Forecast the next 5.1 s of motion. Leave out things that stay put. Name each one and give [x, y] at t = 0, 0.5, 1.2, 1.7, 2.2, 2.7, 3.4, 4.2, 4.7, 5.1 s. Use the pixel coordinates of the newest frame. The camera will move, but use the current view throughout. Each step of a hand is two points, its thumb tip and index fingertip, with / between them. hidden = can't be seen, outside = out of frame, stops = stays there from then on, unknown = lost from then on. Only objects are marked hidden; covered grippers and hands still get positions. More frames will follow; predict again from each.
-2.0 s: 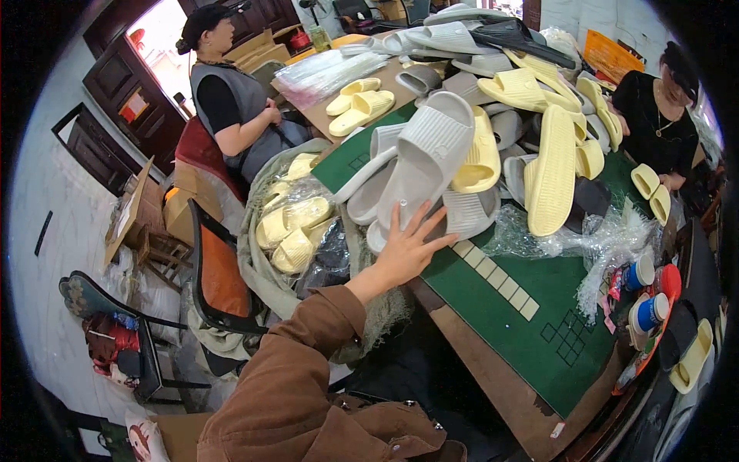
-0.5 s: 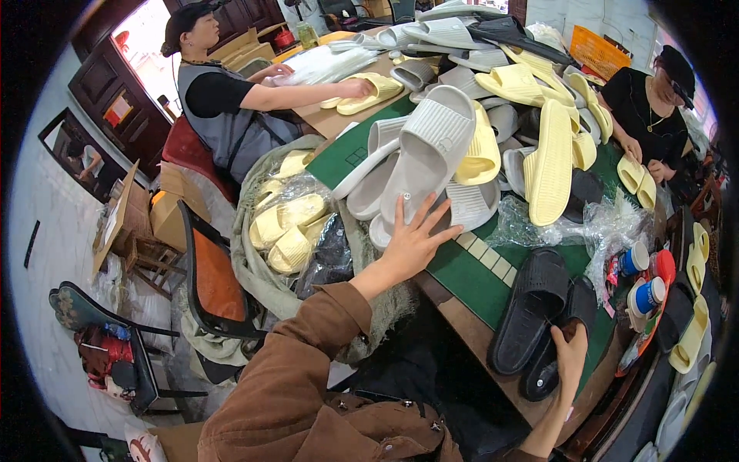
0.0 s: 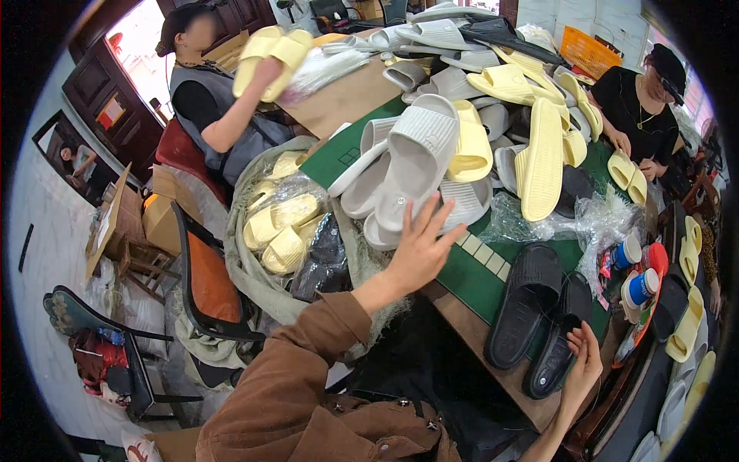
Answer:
thin plastic tag fastener: hidden hidden [543, 361] [515, 320] hidden hidden hidden hidden hidden hidden
left hand: [445, 249]/[465, 226] [526, 411]/[545, 400] [467, 271]/[472, 325] [509, 335]/[522, 325] [536, 320]/[537, 289] [555, 320]/[546, 289] [545, 330]/[540, 304] [556, 329]/[540, 306] [559, 329]/[539, 308] [563, 324]/[547, 285]
right hand: [586, 339]/[584, 323] [577, 388]/[558, 372] [612, 372]/[611, 351] [577, 345]/[567, 339] [567, 339]/[564, 330] [565, 338]/[569, 324] [557, 335]/[559, 325] [559, 333]/[567, 318] [557, 323]/[558, 323] [556, 318]/[555, 326]

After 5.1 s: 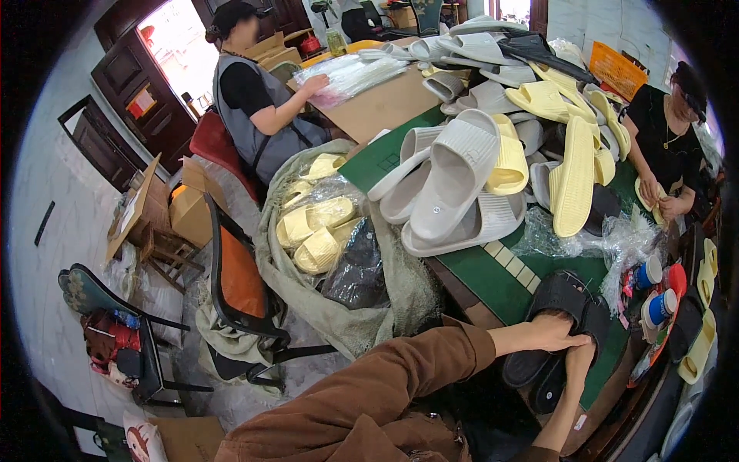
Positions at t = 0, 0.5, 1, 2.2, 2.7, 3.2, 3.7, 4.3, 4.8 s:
gray-green woven sack: [341, 252] [341, 252] [341, 252] [341, 252] [341, 252] [341, 252] [344, 261] [340, 281] [349, 274]
black slippers in clear plastic bag: [356, 266] [356, 266] [356, 266] [356, 266] [356, 266] [356, 266] [362, 275] [356, 309] [366, 296]
left hand: [583, 341]/[571, 302] [584, 341]/[570, 310] [555, 355]/[562, 317] [546, 365]/[566, 334] [537, 380]/[560, 353] [471, 294]/[485, 266] [372, 266]/[357, 233] [343, 330]/[354, 294] [351, 305]/[361, 272]
right hand: [577, 336]/[575, 343] [577, 344]/[574, 343] [584, 356]/[584, 342] [582, 359]/[577, 354] [573, 340]/[569, 332] [547, 347]/[538, 346] [383, 332]/[396, 343] [375, 366]/[384, 388] [390, 360]/[398, 378]

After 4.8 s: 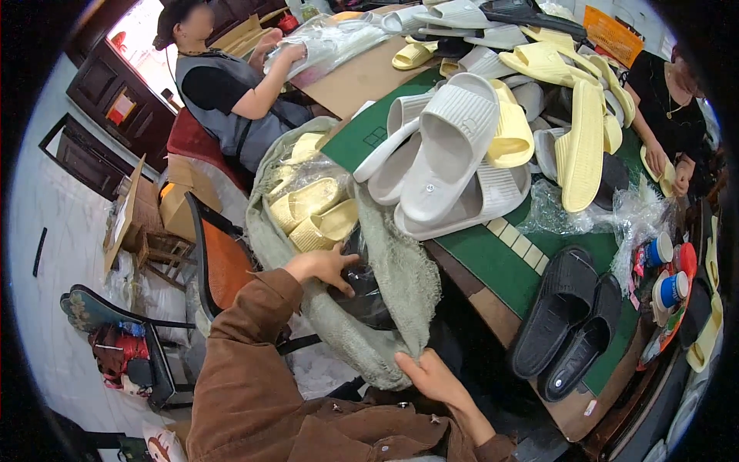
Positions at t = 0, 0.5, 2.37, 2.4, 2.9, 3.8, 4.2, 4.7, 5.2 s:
black slide slipper: [554, 310] [554, 310] [554, 310] [554, 310] [554, 310] [554, 310] [554, 310] [539, 305] [540, 311]
thin plastic tag fastener: hidden hidden hidden hidden [538, 345] [617, 330] [619, 325] [622, 318] hidden
gray-green woven sack: [343, 260] [345, 251] [366, 261] stops
black slippers in clear plastic bag: [364, 283] hidden [410, 291] stops
left hand: [348, 292]/[357, 255] [393, 241]/[394, 223] [385, 200]/[387, 189] [390, 201]/[392, 190] [394, 242]/[400, 231] [455, 181]/[440, 133] [549, 337]/[563, 306] [546, 344]/[560, 309] [454, 293]/[464, 285]
right hand: [393, 355]/[403, 371] [397, 362]/[414, 378] [520, 364]/[521, 346] [516, 365]/[517, 347] [540, 368]/[538, 352] [602, 347]/[613, 334] [599, 333]/[618, 317] [593, 344]/[618, 321] [522, 351]/[529, 330]

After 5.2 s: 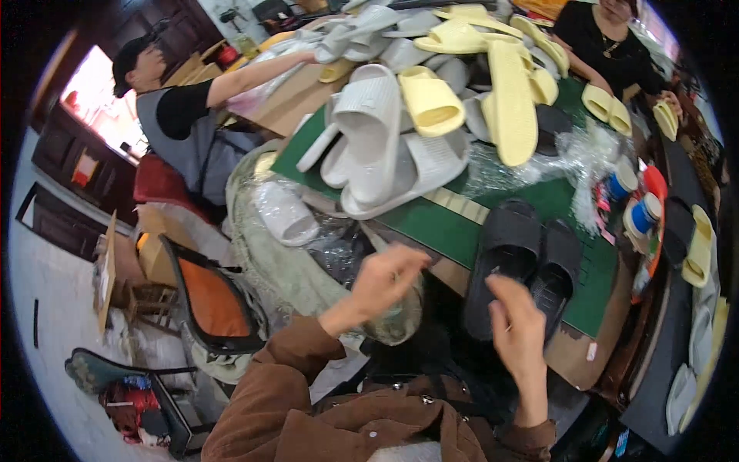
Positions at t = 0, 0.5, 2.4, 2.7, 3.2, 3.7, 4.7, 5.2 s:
black slide slipper: [502, 263] [502, 263] [502, 263] [502, 263] [494, 266] [490, 274] [486, 280] [486, 280]
black slide slipper: [553, 282] [553, 282] [547, 285] [545, 285] [545, 285] [539, 291] [534, 295] [538, 298]
thin plastic tag fastener: hidden hidden [519, 320] hidden hidden hidden [526, 217] [526, 219]
gray-green woven sack: [314, 248] [309, 255] [335, 258] stops
left hand: [409, 268]/[416, 258] [243, 284]/[235, 260] [504, 322]/[512, 316] [496, 303]/[505, 282] [531, 275]/[508, 246] [528, 285]/[510, 269] [524, 285]/[522, 236] [528, 289]/[522, 235]
right hand: [491, 307]/[490, 283] [368, 357]/[367, 354] [542, 291]/[552, 270] [541, 288]/[548, 265] [542, 286]/[548, 263] [542, 255]/[550, 224] [525, 283]/[526, 275] [554, 266]/[551, 255]

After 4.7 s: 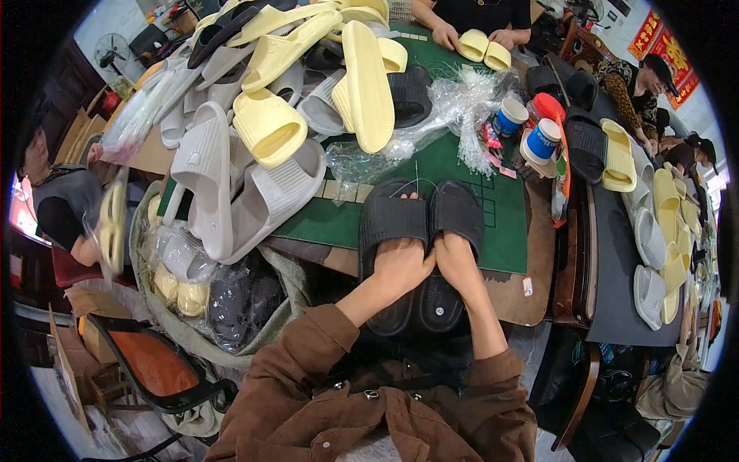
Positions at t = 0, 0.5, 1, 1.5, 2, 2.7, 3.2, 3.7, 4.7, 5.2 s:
thin plastic tag fastener: [417, 180] [416, 182] [422, 177] [440, 175] [430, 186] [425, 190] [428, 189] [423, 190] [417, 193] [423, 194]
left hand: [434, 247]/[416, 200] [440, 250]/[416, 200] [442, 245]/[415, 197] [420, 271]/[405, 241] [414, 183]/[409, 179] [419, 193]/[415, 186] [410, 192]/[408, 188] [411, 194]/[408, 190] [409, 195]/[406, 191] [414, 199]/[414, 196]
right hand: [437, 244]/[436, 236] [456, 221]/[450, 211] [433, 179]/[438, 177] [458, 189]/[463, 191] [448, 194]/[449, 190] [435, 193]/[436, 190] [447, 192]/[447, 190] [439, 194]/[441, 192] [425, 195]/[428, 194] [432, 194]/[435, 193]

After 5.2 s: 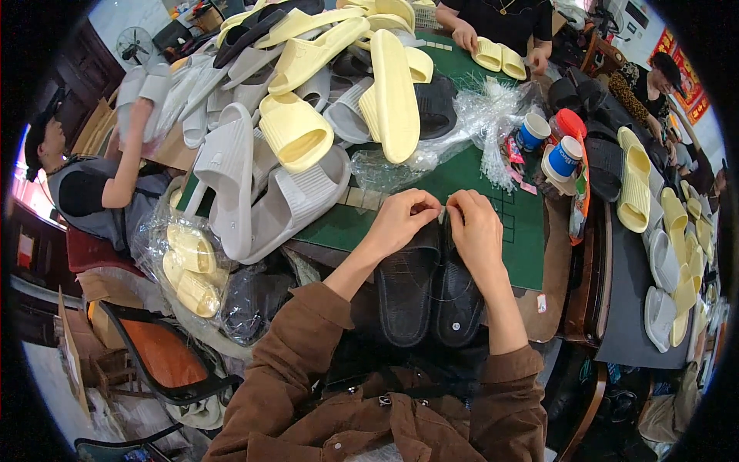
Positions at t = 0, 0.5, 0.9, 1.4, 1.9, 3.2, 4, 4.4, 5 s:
left hand: [435, 211]/[435, 208] [435, 211]/[434, 207] [431, 206]/[429, 202] [431, 204]/[429, 201] [431, 208]/[430, 210] [426, 210]/[426, 204] [163, 293]/[152, 292] [172, 310]/[175, 311] [144, 336]/[144, 329]
right hand: [453, 207]/[456, 207] [452, 207]/[453, 205] [449, 204]/[451, 204] [451, 207]/[453, 205] [447, 210]/[447, 207] [429, 212]/[426, 203] [317, 333]/[305, 309] [317, 335]/[314, 334] [274, 358]/[266, 341]

